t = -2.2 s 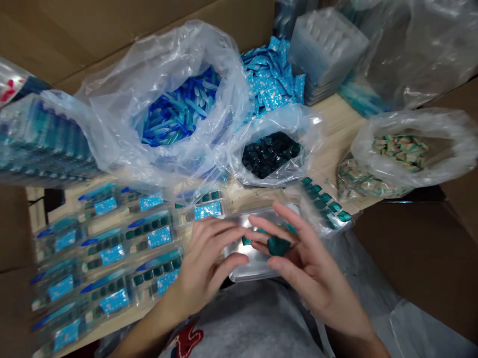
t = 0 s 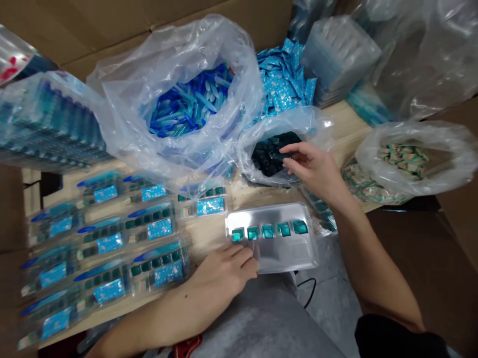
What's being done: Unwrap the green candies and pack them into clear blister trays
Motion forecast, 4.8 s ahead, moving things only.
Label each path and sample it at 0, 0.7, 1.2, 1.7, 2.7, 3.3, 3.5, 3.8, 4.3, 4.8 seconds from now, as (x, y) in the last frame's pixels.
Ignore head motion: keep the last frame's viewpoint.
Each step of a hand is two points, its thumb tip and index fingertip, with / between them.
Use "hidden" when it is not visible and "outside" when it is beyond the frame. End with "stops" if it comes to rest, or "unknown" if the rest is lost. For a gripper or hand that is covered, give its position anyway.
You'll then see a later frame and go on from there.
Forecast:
clear blister tray: (271, 238) (271, 238) (272, 239) (287, 248) (328, 221) (334, 210) stops
green candy: (300, 227) (300, 227) (300, 227) (307, 227) (358, 224) (364, 223) (364, 223) (364, 223) hidden hidden
green candy: hidden hidden hidden hidden hidden (320, 241) (308, 236) (301, 228) stops
left hand: (256, 267)/(254, 279) (257, 270)/(256, 282) (252, 265)/(257, 275) (258, 291)/(257, 298) (248, 248)/(258, 246) (252, 247)/(264, 243) (269, 247)/(280, 242) (271, 237)/(277, 231) (269, 239)/(276, 233) (284, 165)/(284, 155)
right hand: (285, 160)/(277, 154) (323, 198)/(317, 193) (326, 217)/(315, 210) (323, 225)/(306, 207) (353, 230)/(363, 219) (317, 253)/(323, 232) (305, 244)/(309, 226) (308, 237)/(294, 223) (303, 237)/(299, 231) (315, 242)/(313, 222)

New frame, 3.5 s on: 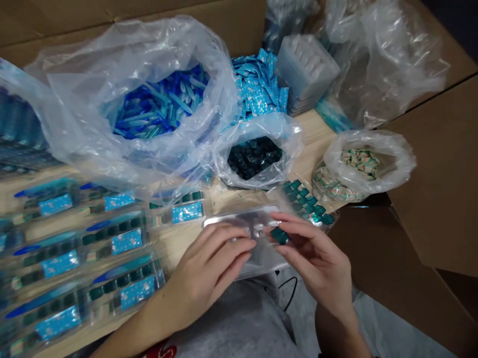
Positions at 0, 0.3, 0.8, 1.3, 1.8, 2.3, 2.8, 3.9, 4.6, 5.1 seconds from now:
green candy: hidden hidden hidden hidden hidden (257, 213) (244, 237) (233, 258) (256, 232) (266, 225)
left hand: (243, 250)/(254, 244) (247, 240)/(252, 232) (244, 242)/(251, 235) (261, 167)/(261, 158) (263, 164)/(267, 159) (245, 212)/(272, 201) (241, 241)/(250, 232) (234, 287)/(239, 268) (256, 240)/(268, 225) (263, 227)/(271, 220)
right hand: (277, 243)/(279, 226) (281, 236)/(267, 223) (277, 236)/(273, 231) (287, 240)/(286, 221) (325, 200)/(315, 186) (267, 215)/(265, 187) (252, 231)/(250, 212) (305, 225)/(305, 218) (311, 230)/(311, 218) (307, 230)/(310, 218)

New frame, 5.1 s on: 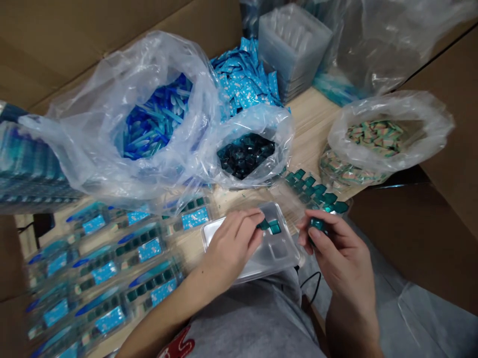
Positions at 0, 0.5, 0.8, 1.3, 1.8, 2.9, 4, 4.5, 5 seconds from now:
green candy: hidden hidden (303, 231) (262, 254) (207, 208) (220, 229) (244, 236) stops
green candy: hidden hidden hidden hidden hidden hidden (236, 178) (209, 233) (201, 244)
left hand: (258, 228)/(266, 220) (260, 240)/(264, 233) (258, 245)/(263, 234) (251, 261)/(261, 244) (201, 211)/(204, 204) (222, 239)/(226, 226) (199, 233)/(204, 219) (202, 250)/(199, 243) (192, 256)/(185, 237)
right hand: (307, 227)/(307, 214) (302, 226)/(300, 211) (292, 234)/(295, 222) (263, 256)/(253, 237) (292, 233)/(288, 208) (248, 171)/(238, 165) (224, 184)/(213, 166) (211, 249)/(185, 205) (216, 248)/(187, 232)

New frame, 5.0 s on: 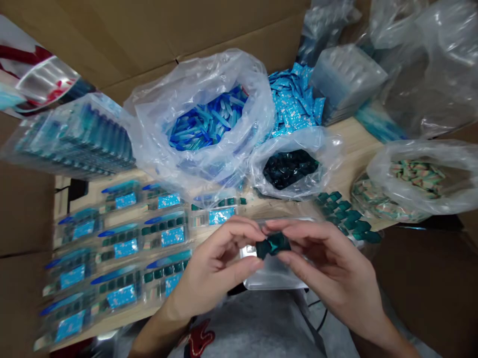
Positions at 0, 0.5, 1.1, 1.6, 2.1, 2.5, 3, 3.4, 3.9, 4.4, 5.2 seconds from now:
clear blister tray: (281, 265) (281, 265) (281, 265) (281, 265) (281, 265) (281, 265) (281, 265) (281, 265) (281, 265) (281, 265) (256, 274)
green candy: (313, 243) (313, 243) (313, 243) (313, 243) (313, 243) (313, 243) (313, 243) (313, 243) (313, 243) (313, 243) (283, 257)
green candy: (296, 244) (296, 244) (296, 244) (296, 244) (296, 244) (296, 244) (296, 244) (296, 244) (296, 244) (296, 244) (268, 259)
green candy: (281, 246) (281, 246) (281, 246) (281, 246) (281, 246) (281, 246) (281, 246) (281, 246) (281, 246) (281, 246) (253, 264)
green candy: (269, 246) (264, 251) (268, 259) (264, 246) (265, 247) (265, 247) (265, 247) (265, 247) (265, 247) (265, 247) (239, 264)
green candy: hidden hidden hidden hidden (281, 252) (257, 253) (256, 252) (249, 248) (251, 248) (251, 248) (225, 267)
left hand: (264, 255)/(267, 237) (258, 251)/(265, 239) (264, 250)/(269, 252) (207, 227)/(215, 224) (238, 251)/(250, 245) (250, 261)/(250, 251) (246, 262)/(254, 256) (188, 228)/(198, 230) (274, 289)/(271, 295) (274, 285)/(268, 296) (249, 298)/(256, 309)
right hand: (279, 253)/(276, 233) (275, 252)/(260, 250) (267, 266)/(262, 252) (264, 250)/(260, 256) (267, 262)/(252, 227) (259, 262)/(243, 230) (254, 258)/(241, 247) (247, 251)/(242, 246) (298, 188)/(288, 177) (339, 238)/(330, 226) (284, 271)/(288, 240)

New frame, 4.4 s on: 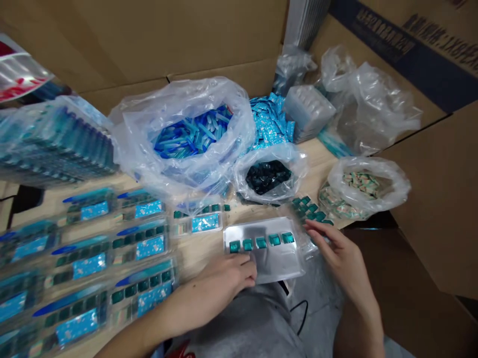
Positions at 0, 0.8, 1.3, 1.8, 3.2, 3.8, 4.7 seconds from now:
clear blister tray: (264, 252) (240, 270) (245, 298) (321, 239) (314, 226) stops
stack of clear blister trays: hidden hidden (230, 255) (243, 277) (236, 269) stops
green candy: (288, 238) (264, 253) (278, 272) (358, 252) (323, 245) hidden hidden
green candy: (274, 240) (251, 257) (261, 275) (346, 240) (317, 235) hidden hidden
green candy: (261, 243) (236, 262) (243, 279) (334, 229) (311, 225) hidden hidden
green candy: (247, 245) (223, 264) (226, 280) (324, 219) (303, 215) hidden hidden
green candy: (235, 247) (209, 269) (208, 285) (314, 210) (298, 205) hidden hidden
handful of green candies: hidden hidden hidden hidden (278, 178) (269, 169) (282, 208)
left hand: (256, 279)/(250, 291) (233, 296)/(240, 305) unknown
right hand: (308, 231)/(302, 223) (265, 267)/(269, 239) (288, 272)/(274, 244) (359, 254)/(358, 242) (368, 248)/(365, 235) (289, 162)/(274, 163) (266, 208)/(269, 205)

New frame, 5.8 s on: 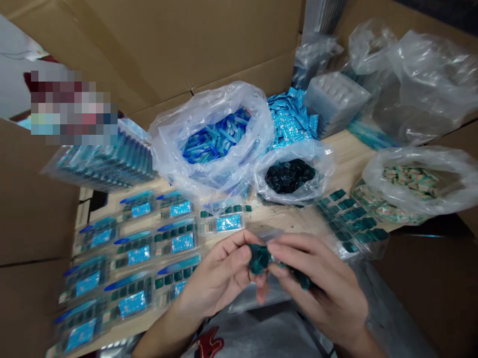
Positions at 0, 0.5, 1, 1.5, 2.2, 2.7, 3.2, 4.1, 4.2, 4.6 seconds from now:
green candy: (259, 259) (259, 262) (259, 273) (255, 260) (256, 257) (256, 260) (258, 251) (264, 212) stops
handful of green candies: (301, 277) (297, 267) (299, 270) (307, 280) (288, 274) (291, 272) (296, 257) (286, 215) (285, 227) (283, 242)
left hand: (248, 244)/(262, 247) (251, 270)/(258, 264) (253, 271)/(261, 264) (243, 260)/(258, 262) (259, 264)/(259, 259) (255, 270)/(245, 256) (256, 258)/(254, 249) (232, 223)/(237, 219) (240, 229)/(247, 225) (269, 245)/(276, 228)
right hand: (281, 262)/(262, 250) (278, 245)/(262, 244) (275, 254)/(260, 258) (271, 271)/(267, 270) (272, 253)/(263, 258) (271, 254)/(258, 256) (270, 246)/(268, 257) (275, 204)/(266, 208) (280, 208)/(262, 211) (280, 236)/(264, 212)

